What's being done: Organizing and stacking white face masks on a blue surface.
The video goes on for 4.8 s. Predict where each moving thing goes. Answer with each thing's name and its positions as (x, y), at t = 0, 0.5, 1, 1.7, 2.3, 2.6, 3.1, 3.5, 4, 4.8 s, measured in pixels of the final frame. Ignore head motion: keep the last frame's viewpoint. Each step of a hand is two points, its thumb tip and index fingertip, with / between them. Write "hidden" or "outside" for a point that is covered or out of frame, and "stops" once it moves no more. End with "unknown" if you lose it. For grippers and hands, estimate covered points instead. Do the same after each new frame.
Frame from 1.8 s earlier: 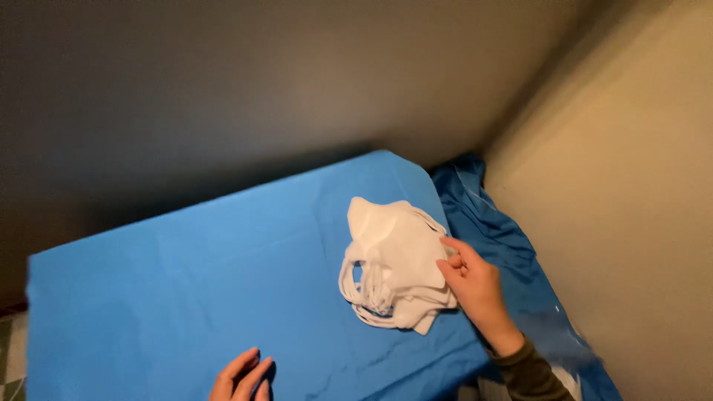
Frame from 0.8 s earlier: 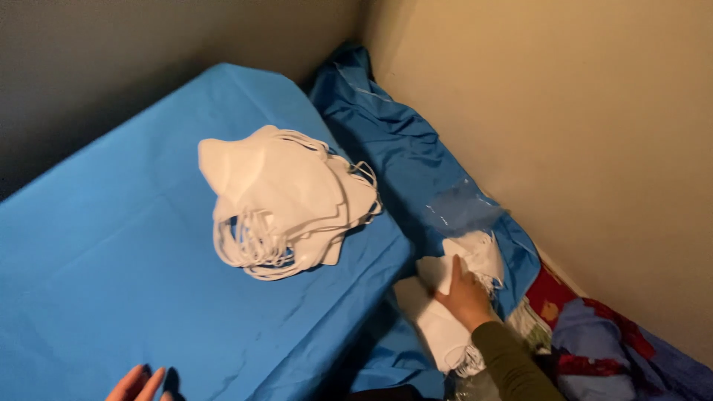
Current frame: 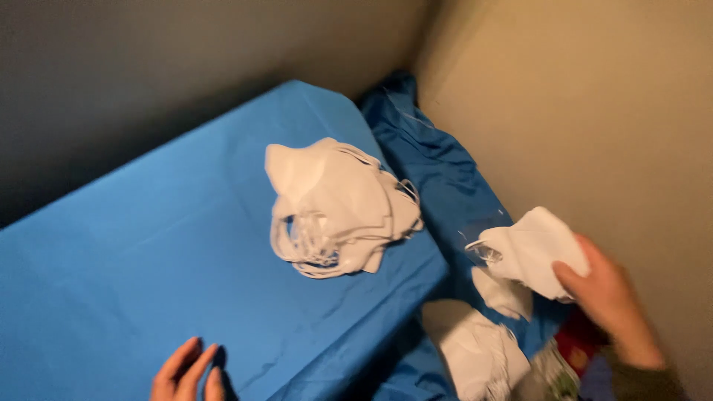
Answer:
bundle of white face masks: (537, 252) (362, 227) (286, 365) (313, 285) (352, 202) (349, 195) (349, 195) (349, 195) (349, 195) hidden
left hand: (212, 369)/(211, 346) (223, 363)/(225, 340) (247, 375)/(248, 336) (248, 392)/(126, 346) (205, 359)/(186, 334) (207, 360)/(194, 333) (208, 358)/(196, 332) (209, 359)/(197, 332) (208, 358)/(198, 332) (195, 391)/(128, 323)
right hand: (559, 266)/(565, 237) (388, 228)/(366, 187) (292, 374)/(280, 350) (350, 286)/(353, 215) (371, 207)/(376, 165) (326, 256)/(294, 250) (365, 203)/(377, 169) (364, 204)/(374, 169) (365, 204)/(374, 171) (298, 301)/(296, 311)

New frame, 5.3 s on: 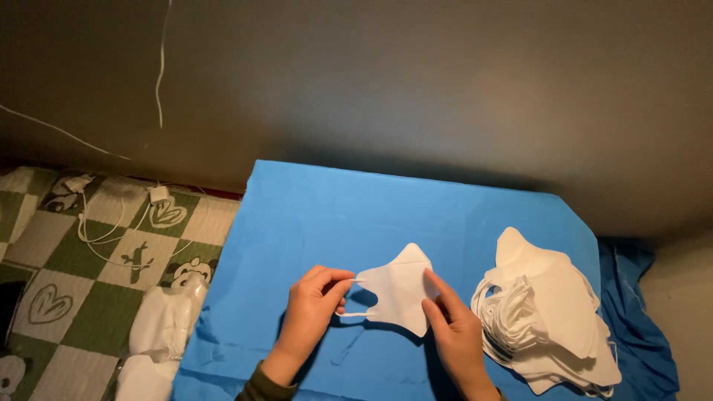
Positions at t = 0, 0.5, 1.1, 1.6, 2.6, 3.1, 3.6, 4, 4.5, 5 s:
white face mask: hidden hidden hidden hidden (558, 297) (403, 306) (403, 294) (400, 292) (398, 291) (407, 292)
left hand: (348, 282)/(356, 280) (342, 294)/(343, 292) (337, 296)/(343, 293) (339, 299)/(338, 302) (339, 298)/(339, 300) (362, 300)/(363, 316) (359, 284)/(364, 286) (351, 294)/(357, 279) (339, 296)/(358, 281) (348, 303)/(352, 280)
right hand: (427, 304)/(429, 274) (428, 307)/(424, 280) (395, 318)/(425, 281) (574, 333)/(592, 314) (569, 327)/(569, 300) (441, 318)/(430, 294) (434, 310)/(427, 291) (434, 312)/(424, 288) (435, 309)/(421, 285) (536, 338)/(532, 332)

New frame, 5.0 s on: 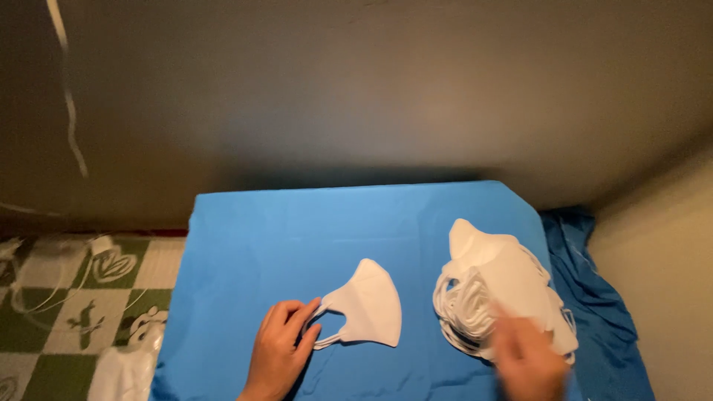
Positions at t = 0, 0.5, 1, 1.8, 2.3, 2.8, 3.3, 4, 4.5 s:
white face mask: hidden hidden (513, 286) (510, 286) (377, 399) (347, 354) (353, 323) (356, 314) (343, 322)
left hand: (316, 326)/(316, 301) (313, 321)/(313, 301) (315, 321)/(316, 300) (315, 322)/(313, 296) (374, 368)/(374, 368) (325, 324)/(335, 314) (312, 317)/(320, 303) (313, 324)/(318, 297) (319, 322)/(317, 299)
right hand: (497, 323)/(493, 318) (520, 299)/(543, 282) (539, 291)/(546, 290) (546, 281)/(546, 278) (451, 360)/(438, 337) (413, 317)/(413, 287) (400, 305)/(393, 286) (398, 306)/(386, 289) (416, 317)/(409, 292)

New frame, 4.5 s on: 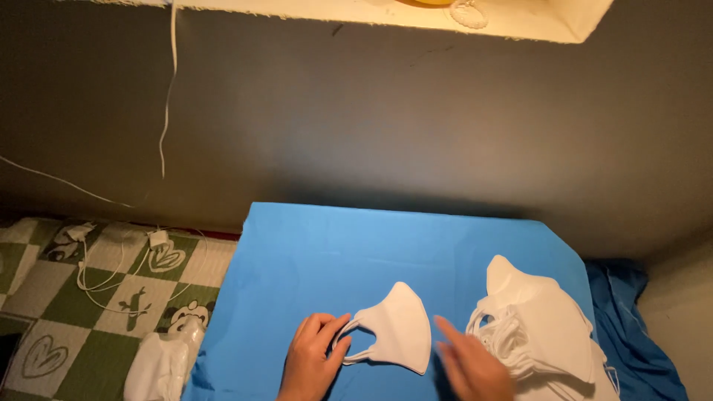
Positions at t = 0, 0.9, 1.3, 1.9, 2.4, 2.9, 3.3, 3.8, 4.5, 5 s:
white face mask: hidden (558, 330) (559, 332) (426, 342) (399, 326) stops
left hand: (346, 338)/(347, 316) (344, 336)/(347, 315) (344, 334)/(344, 312) (366, 350)/(369, 354) (347, 328)/(354, 316) (341, 337)/(349, 315) (343, 335)/(351, 315) (350, 328)/(347, 308) stops
right hand: (444, 349)/(439, 321) (567, 347)/(590, 334) (595, 350)/(600, 345) (462, 358)/(464, 334) (430, 337)/(426, 312) (420, 339)/(416, 319) (427, 341)/(416, 320) (579, 348)/(596, 327) (557, 343)/(580, 326) (556, 342)/(570, 335)

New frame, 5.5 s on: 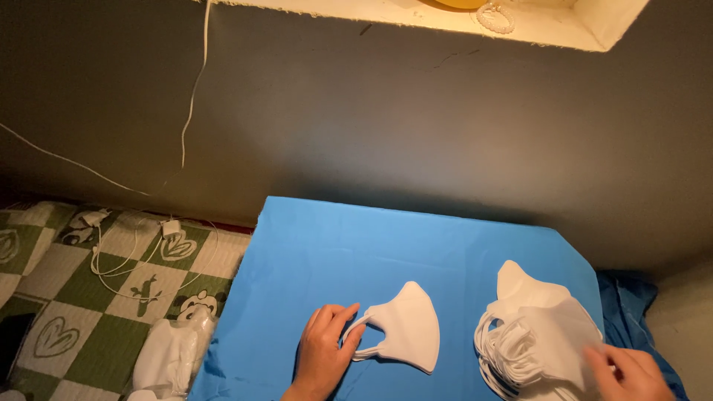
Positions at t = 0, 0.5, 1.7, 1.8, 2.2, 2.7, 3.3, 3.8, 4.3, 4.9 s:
white face mask: (563, 340) (445, 385) (415, 318) stops
white face mask: hidden hidden hidden hidden hidden hidden hidden (558, 331) (558, 331) (574, 338)
left hand: (359, 325)/(357, 306) (405, 368)/(410, 363) (355, 326)/(360, 312) (355, 328)/(360, 310) (354, 333)/(360, 312) (359, 326)/(360, 309) (363, 325)/(360, 308) (363, 326)/(360, 308) (363, 328)/(361, 310) (365, 325)/(358, 302)
right hand: (590, 357)/(591, 356) (500, 397)/(466, 378) (429, 331)/(428, 307) (429, 330)/(426, 307) (428, 330)/(425, 311) (437, 333)/(425, 311) (573, 346)/(586, 334) (561, 354)/(593, 336) (561, 349)/(587, 339) (614, 350)/(603, 345)

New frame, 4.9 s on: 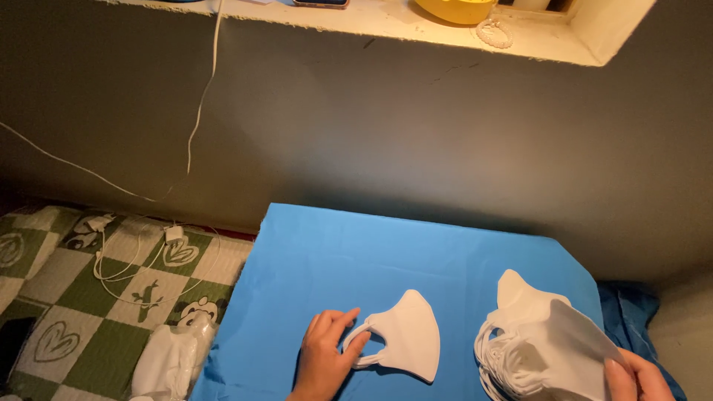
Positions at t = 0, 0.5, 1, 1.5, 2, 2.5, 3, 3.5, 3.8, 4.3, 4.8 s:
white face mask: (574, 349) (433, 367) (428, 370) (411, 340) (407, 333) stops
white face mask: hidden hidden hidden hidden hidden hidden hidden (563, 348) (563, 348) (564, 349) (522, 369)
left hand: (364, 334)/(357, 310) (400, 374)/(399, 385) (397, 375)/(390, 389) (365, 337)/(369, 330) (361, 330)/(364, 321) (354, 340)/(363, 323) (366, 335)/(360, 315) (364, 331)/(359, 317) (364, 332)/(360, 318) (364, 332)/(360, 317) (391, 365)/(383, 316)
right hand: (613, 362)/(603, 356) (471, 393)/(467, 362) (456, 392)/(456, 356) (444, 345)/(445, 320) (433, 339)/(432, 322) (432, 338)/(425, 323) (532, 362)/(531, 338) (572, 370)/(599, 352) (572, 372)/(596, 353) (577, 367)/(590, 373) outside/(571, 352)

